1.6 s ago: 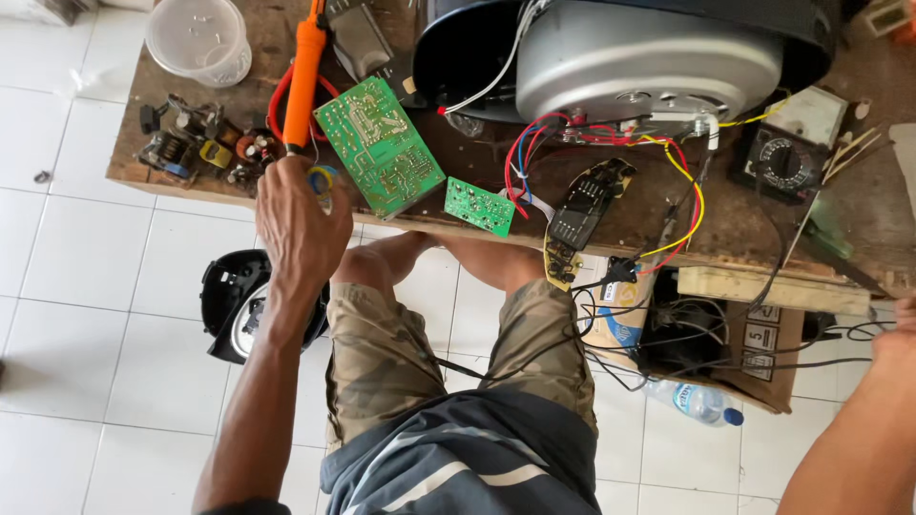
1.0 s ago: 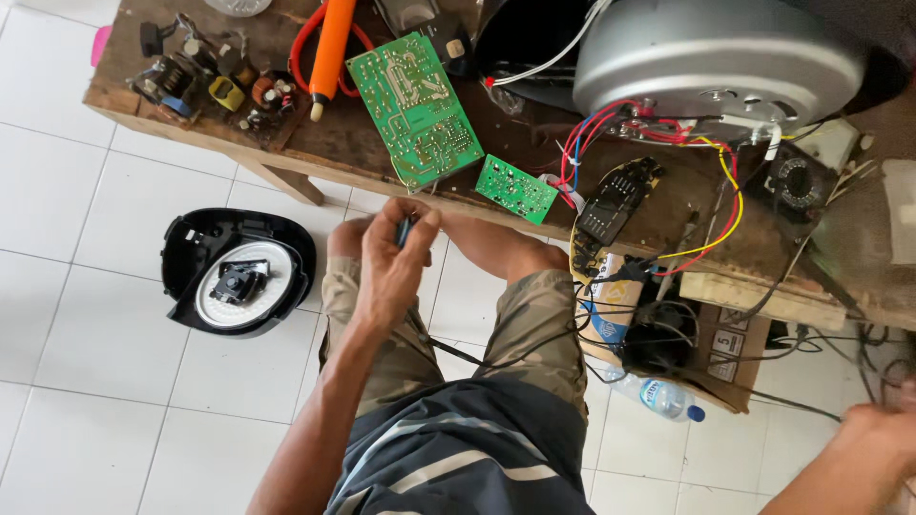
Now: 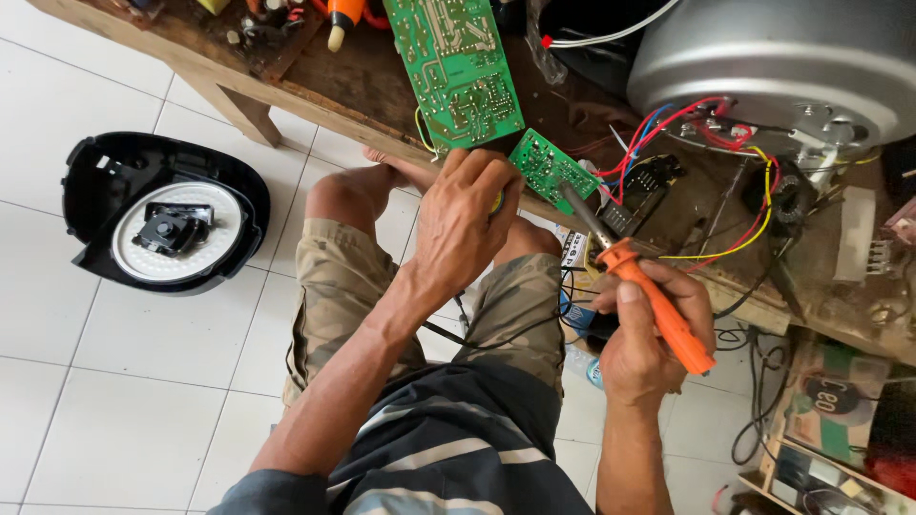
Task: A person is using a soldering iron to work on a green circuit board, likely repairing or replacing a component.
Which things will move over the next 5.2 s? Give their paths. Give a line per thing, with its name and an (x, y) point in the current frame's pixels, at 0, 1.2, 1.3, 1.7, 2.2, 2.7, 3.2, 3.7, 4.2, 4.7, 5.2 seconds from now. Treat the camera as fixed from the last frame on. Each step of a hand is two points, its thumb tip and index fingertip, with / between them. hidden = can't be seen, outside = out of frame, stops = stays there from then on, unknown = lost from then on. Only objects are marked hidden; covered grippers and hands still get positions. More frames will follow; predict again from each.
orange-handled soldering iron: (630, 272) (632, 273) (629, 267) (618, 259) (614, 255) (615, 253) (619, 260) (611, 259) stops
left hand: (523, 190)/(517, 192) (522, 189)/(514, 185) (522, 188)/(514, 184) (531, 184)/(521, 185) (533, 182)/(525, 185) (532, 181)/(525, 185) (524, 188)/(516, 189) (526, 188)/(523, 188) (532, 186)/(526, 190) (527, 185)/(522, 184) (520, 191)/(526, 151)
right hand: (628, 296)/(648, 277) (628, 290)/(643, 276) (627, 289)/(642, 274) (617, 279)/(634, 266) (617, 277)/(632, 262) (619, 275)/(635, 260) (620, 283)/(636, 267) (614, 282)/(630, 267) (614, 282)/(630, 268) (614, 281)/(630, 266) (619, 277)/(635, 260)

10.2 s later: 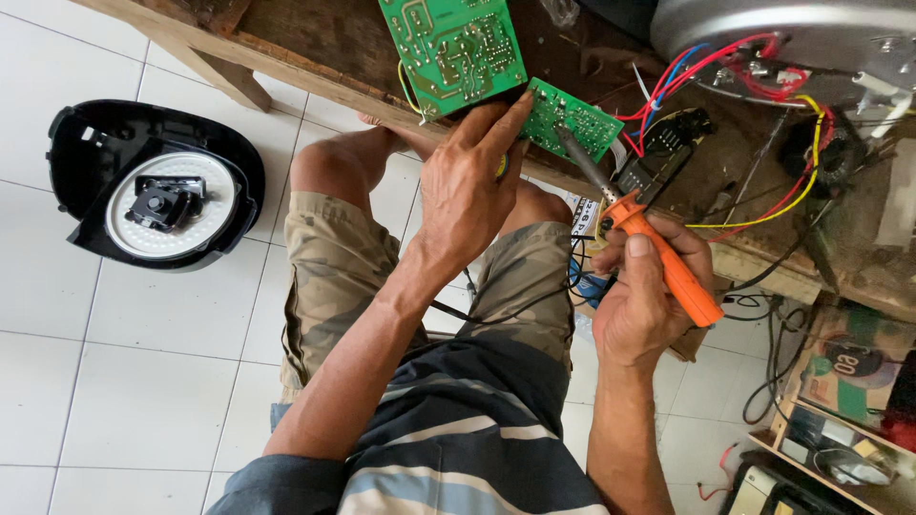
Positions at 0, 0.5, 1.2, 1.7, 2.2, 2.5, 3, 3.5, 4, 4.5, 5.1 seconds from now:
left hand: (518, 148)/(531, 101) (530, 155)/(515, 141) (536, 152)/(522, 151) (539, 148)/(529, 152) (541, 147)/(533, 145) (530, 153)/(535, 99) stops
right hand: (640, 249)/(651, 232) (641, 247)/(659, 231) (640, 246)/(656, 231) (641, 251)/(653, 234) (641, 252)/(653, 234) (637, 254)/(651, 235) (620, 261)/(640, 237) (617, 264)/(638, 240) (630, 262)/(649, 238) (628, 259)/(647, 234) (622, 262)/(644, 239)

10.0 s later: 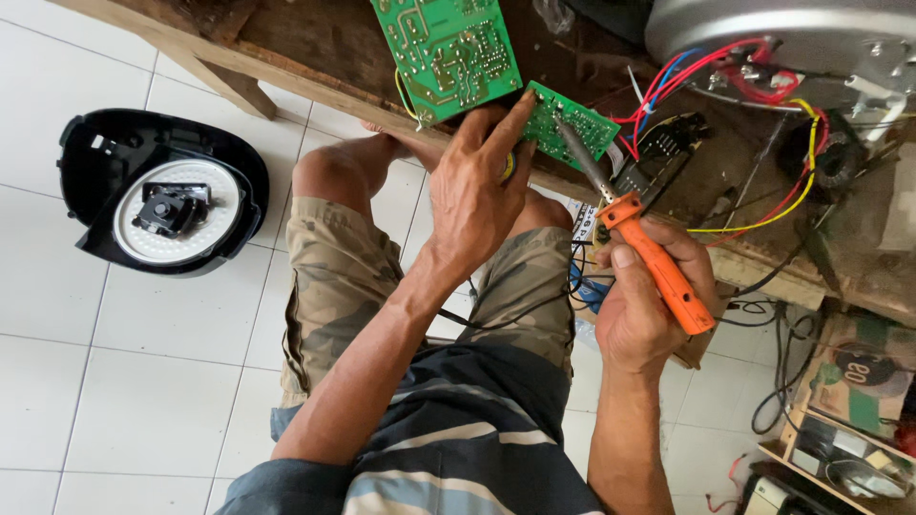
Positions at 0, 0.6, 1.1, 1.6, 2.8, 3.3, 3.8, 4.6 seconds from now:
orange-handled soldering iron: (628, 225) (564, 32) hidden hidden outside outside outside outside
blue and yellow solder spool: (508, 164) hidden hidden hidden (488, 160) (482, 178) (476, 197) (367, 52)
small green circuit board: (568, 127) (546, 116) (592, 133) (597, 129) (570, 133) (545, 133) (562, 136) (562, 136)
left hand: (528, 153)/(530, 100) (530, 157)/(533, 107) (528, 176)/(511, 165) (519, 176)/(513, 165) (540, 157)/(543, 107) (515, 167)/(513, 114) (515, 190)/(508, 136) (402, 90)/outside
right hand: (624, 262)/(647, 236) (573, 126)/(606, 91) outside outside outside outside (901, 300)/(887, 294) (635, 309)/(648, 295)

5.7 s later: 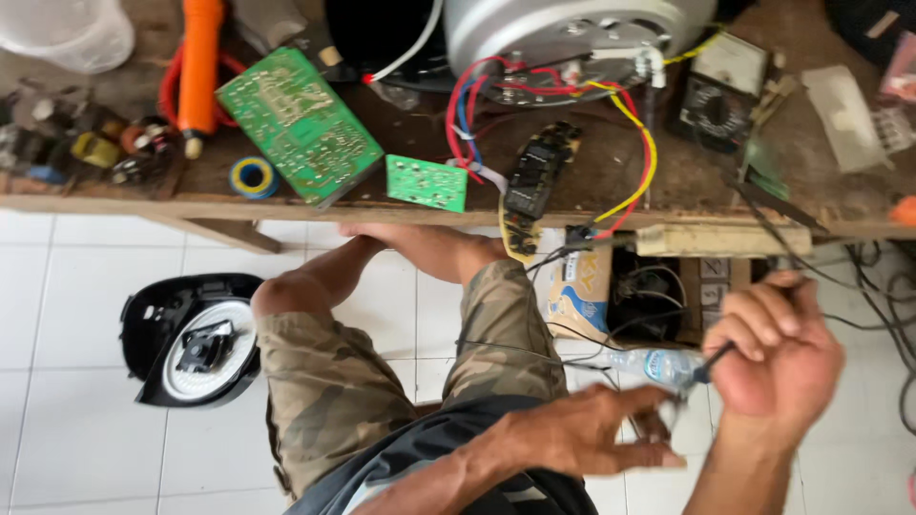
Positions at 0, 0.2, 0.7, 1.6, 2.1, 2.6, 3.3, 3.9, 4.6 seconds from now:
small green circuit board: (426, 183) (426, 183) (426, 183) (426, 183) (426, 183) (426, 183) (426, 183) (423, 165) (426, 163)
grey multimeter probe with lead: hidden hidden hidden (206, 426) (435, 364) (333, 308) (369, 234) (364, 231) (367, 227)
black multimeter probe with lead: hidden hidden hidden (205, 414) (443, 353) (453, 239) (450, 187) (462, 179) (460, 181)
left hand: (671, 466)/(671, 418) (619, 489)/(612, 472) (477, 429)/(482, 408) (219, 410)/(235, 379) (415, 384)/(443, 319) (352, 251)/(356, 236) (393, 208)/(385, 189) stops
right hand: (800, 292)/(789, 286) (832, 266)/(826, 271) (778, 245)/(772, 242) (728, 280)/(799, 264) (436, 370)/(401, 346) (418, 222)/(410, 201) (426, 186)/(424, 168) (433, 179)/(431, 167) (433, 179)/(432, 171)

